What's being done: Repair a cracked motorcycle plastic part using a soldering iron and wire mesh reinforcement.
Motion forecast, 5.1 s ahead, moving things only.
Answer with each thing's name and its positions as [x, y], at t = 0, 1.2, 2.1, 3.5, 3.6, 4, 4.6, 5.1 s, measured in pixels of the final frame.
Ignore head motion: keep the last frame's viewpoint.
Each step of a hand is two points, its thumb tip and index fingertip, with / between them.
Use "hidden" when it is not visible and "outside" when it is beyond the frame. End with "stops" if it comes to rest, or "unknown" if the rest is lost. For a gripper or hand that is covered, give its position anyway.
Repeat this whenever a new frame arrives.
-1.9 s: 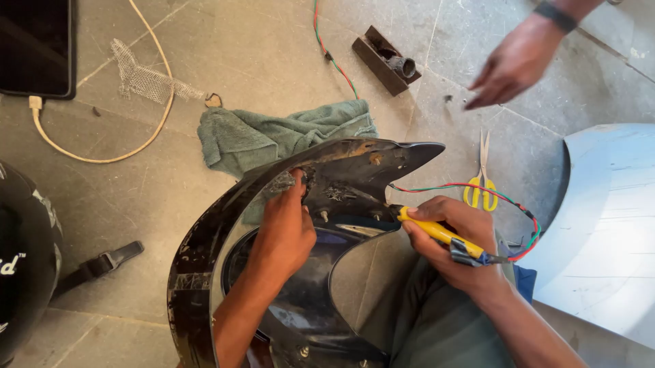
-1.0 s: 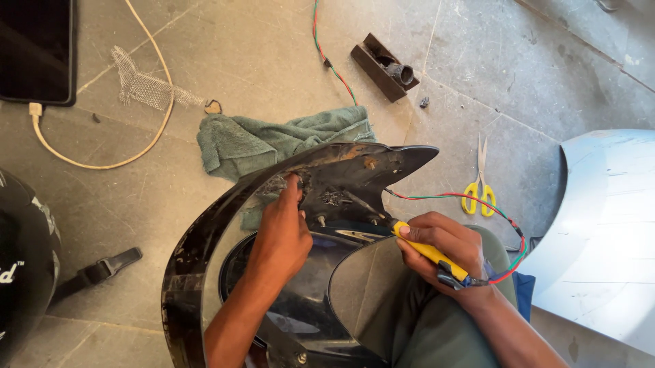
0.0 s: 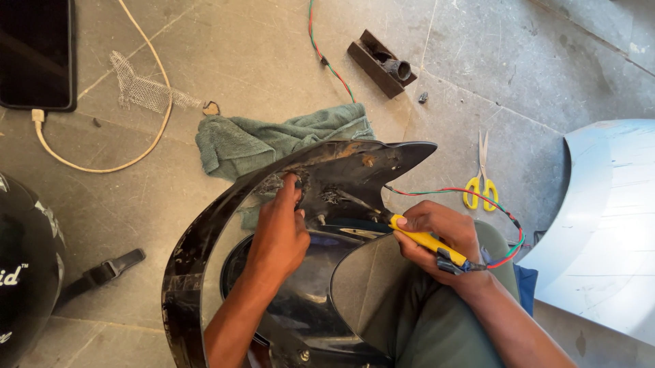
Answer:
yellow soldering iron: [414, 233] [415, 244] [413, 250] [428, 210] [427, 211] [422, 212] stops
right hand: [397, 237]/[402, 224] [399, 246]/[400, 236] [396, 245]/[397, 240] [418, 213]/[423, 207] [418, 215]/[422, 209] [412, 216]/[416, 208] [412, 215]/[414, 208] [409, 213]/[411, 205]

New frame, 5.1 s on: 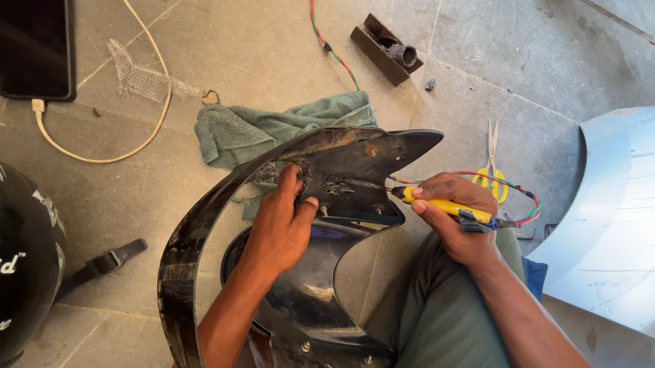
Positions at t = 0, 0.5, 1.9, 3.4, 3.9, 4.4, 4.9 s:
yellow soldering iron: [428, 199] [428, 198] [430, 196] [429, 216] [416, 229] [400, 240] [392, 243]
left hand: [313, 198]/[299, 166] [312, 197]/[301, 166] [314, 200]/[301, 164] [312, 205]/[299, 165] [311, 206]/[295, 163] [308, 206]/[288, 162] [306, 208]/[288, 158]
right hand: [416, 204]/[418, 196] [419, 202]/[421, 194] [423, 201]/[422, 192] [416, 220]/[418, 210] [401, 232]/[400, 219] [388, 241]/[386, 231] [391, 251]/[378, 237]

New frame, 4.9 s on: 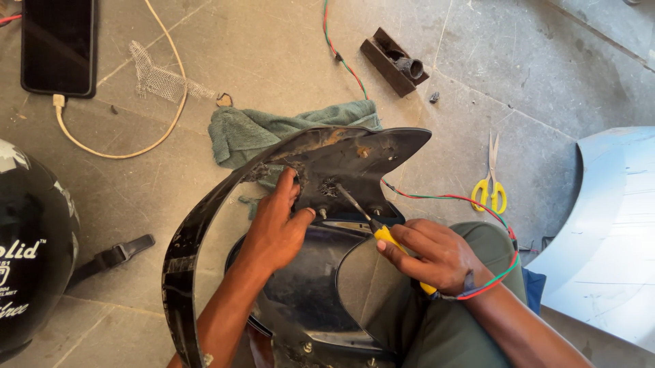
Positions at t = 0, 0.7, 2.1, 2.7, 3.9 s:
yellow soldering iron: [394, 247] [409, 244] [418, 236] [418, 222] [416, 200]
right hand: [393, 256]/[380, 241] [399, 244]/[396, 234] [404, 230]/[406, 225] [402, 226]/[408, 215] [408, 190]/[408, 194]

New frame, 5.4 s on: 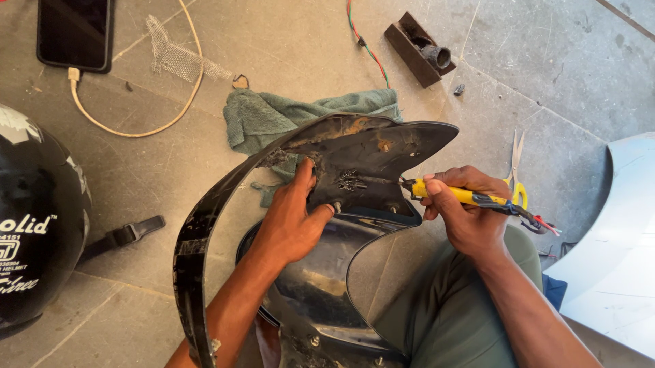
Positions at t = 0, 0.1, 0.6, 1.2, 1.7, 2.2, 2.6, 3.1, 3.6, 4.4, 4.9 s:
yellow soldering iron: [439, 191] [440, 191] [440, 186] [443, 185] [450, 200] [433, 191] [447, 188] [422, 207] [424, 204] [421, 200] [422, 197]
left hand: [329, 208]/[307, 157] [328, 208]/[307, 156] [310, 206]/[312, 177] [302, 211]/[311, 177] [304, 215]/[308, 179] [301, 219]/[302, 196] stops
right hand: [432, 185]/[430, 184] [434, 184]/[431, 184] [436, 179]/[431, 177] [440, 178]/[436, 178] [441, 191]/[443, 198] [419, 181]/[421, 186] [442, 177]/[442, 179] [406, 201]/[412, 203] [408, 199]/[415, 199] [405, 199]/[412, 200] [405, 196]/[411, 193]

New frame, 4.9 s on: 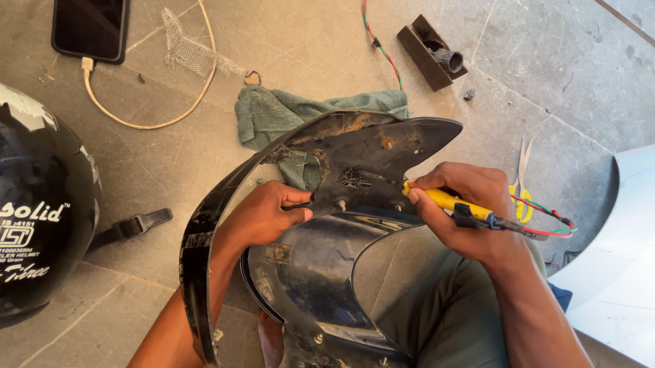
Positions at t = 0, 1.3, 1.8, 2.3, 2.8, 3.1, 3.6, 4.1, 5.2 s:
yellow soldering iron: [431, 195] [428, 197] [433, 186] [525, 178] [467, 192] [434, 197] [464, 187] [549, 109] [529, 219]
right hand: [414, 194]/[420, 191] [412, 198]/[415, 194] [417, 185]/[419, 183] [529, 171]/[514, 179] [450, 186]/[453, 182] [419, 194]/[421, 188] [455, 180]/[452, 176] [552, 94]/[551, 103] [518, 213]/[522, 210]

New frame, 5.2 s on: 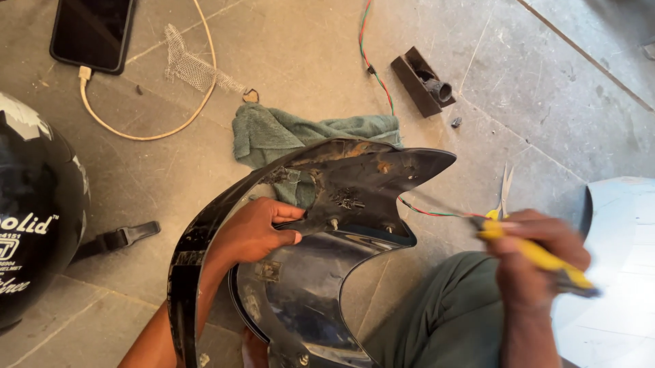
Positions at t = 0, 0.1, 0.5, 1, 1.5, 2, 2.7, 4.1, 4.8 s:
yellow soldering iron: [514, 242] [466, 243] [433, 242] [445, 238] [443, 241] [431, 239] [415, 247] [432, 222] [428, 216]
right hand: [504, 236]/[507, 233] [453, 241]/[458, 231] [417, 242]/[419, 234] [429, 237]/[431, 228] [427, 242]/[429, 232] [416, 242]/[418, 232] [399, 244]/[399, 236] [418, 226]/[421, 221] [415, 220]/[415, 214]

